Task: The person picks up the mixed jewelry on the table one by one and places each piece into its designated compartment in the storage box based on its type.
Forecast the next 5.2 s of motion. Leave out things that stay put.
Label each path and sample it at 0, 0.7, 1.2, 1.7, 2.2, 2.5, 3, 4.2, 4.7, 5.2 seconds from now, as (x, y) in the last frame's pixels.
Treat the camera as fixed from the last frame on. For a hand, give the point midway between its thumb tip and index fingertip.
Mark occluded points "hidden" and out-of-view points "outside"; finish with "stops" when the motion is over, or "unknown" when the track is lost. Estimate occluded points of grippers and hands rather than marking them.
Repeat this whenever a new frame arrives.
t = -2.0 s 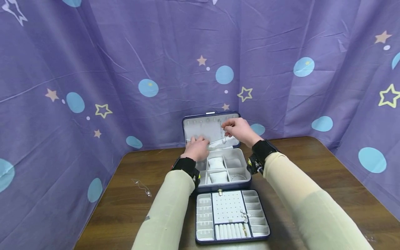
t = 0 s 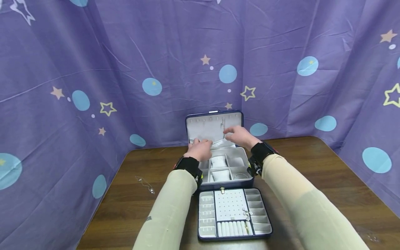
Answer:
thin silver necklace with small pendant: (146, 185) (146, 185) (146, 185) (146, 185) (146, 185) (146, 185) (146, 185) (146, 185) (155, 194) (155, 194)
left hand: (207, 147) (207, 147) (203, 151) (191, 155) (178, 161) (170, 165) (157, 175) (143, 187) stops
right hand: (220, 135) (228, 137) (233, 139) (235, 142) (236, 147) (236, 150) (238, 152) (242, 158) stops

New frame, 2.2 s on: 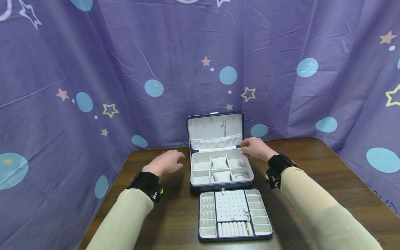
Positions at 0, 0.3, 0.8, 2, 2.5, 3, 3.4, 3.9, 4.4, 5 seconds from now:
thin silver necklace with small pendant: (147, 184) (147, 184) (147, 184) (147, 184) (154, 192) (154, 192) (154, 192) (154, 192) (153, 192) hidden
left hand: (178, 162) (171, 165) (158, 175) (144, 187) (144, 189) (143, 190) (143, 191) (143, 193) (147, 190) (153, 185)
right hand: (236, 148) (236, 151) (239, 152) (243, 159) stops

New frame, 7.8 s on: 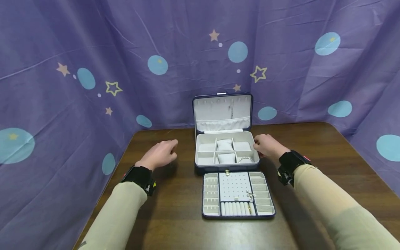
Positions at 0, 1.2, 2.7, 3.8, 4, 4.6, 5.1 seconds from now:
thin silver necklace with small pendant: hidden hidden hidden (201, 144) (201, 144) (205, 144) (212, 145)
left hand: (168, 153) (177, 145) (188, 137) (193, 136) (193, 136) (196, 136) (202, 136)
right hand: (249, 146) (249, 146) (249, 146) (248, 145) (248, 146) (248, 137) (228, 139)

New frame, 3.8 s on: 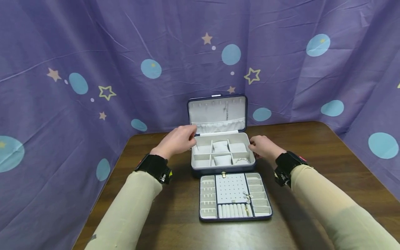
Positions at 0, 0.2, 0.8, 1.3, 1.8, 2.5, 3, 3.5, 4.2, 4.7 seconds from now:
thin silver necklace with small pendant: (197, 147) (197, 146) (201, 146) (207, 147) (211, 149) (214, 152) (215, 154) (215, 154) (216, 149) (217, 148)
left hand: (188, 139) (188, 139) (191, 139) (197, 139) (202, 141) (208, 143) (212, 145) (212, 144) (212, 141) (210, 142)
right hand: (244, 146) (244, 147) (244, 138) (223, 141) (216, 143) (211, 145) (214, 148) (215, 147) (218, 146) (222, 145)

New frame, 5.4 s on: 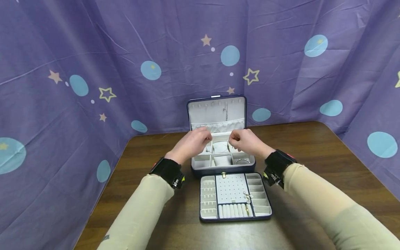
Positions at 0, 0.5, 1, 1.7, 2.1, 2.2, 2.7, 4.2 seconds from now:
thin silver necklace with small pendant: (216, 148) (210, 150) (208, 150) (211, 146) (211, 147) (212, 147) (211, 147) (209, 148)
left hand: (206, 141) (203, 141) (199, 141) (192, 139) (192, 140) (192, 139) (191, 136) (199, 131)
right hand: (226, 143) (229, 142) (232, 141) (235, 138) (234, 136) (234, 135) (230, 132) (225, 132)

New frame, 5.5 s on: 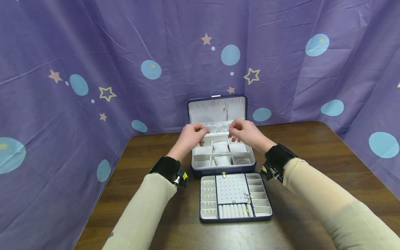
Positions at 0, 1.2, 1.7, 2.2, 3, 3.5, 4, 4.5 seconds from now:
thin silver necklace with small pendant: (215, 146) (216, 142) (215, 138) (213, 134) (210, 125) (209, 122) stops
left hand: (204, 131) (205, 123) (201, 119) (199, 117) (197, 113) (196, 111) stops
right hand: (225, 130) (215, 126) (214, 123) (214, 119) (213, 110) stops

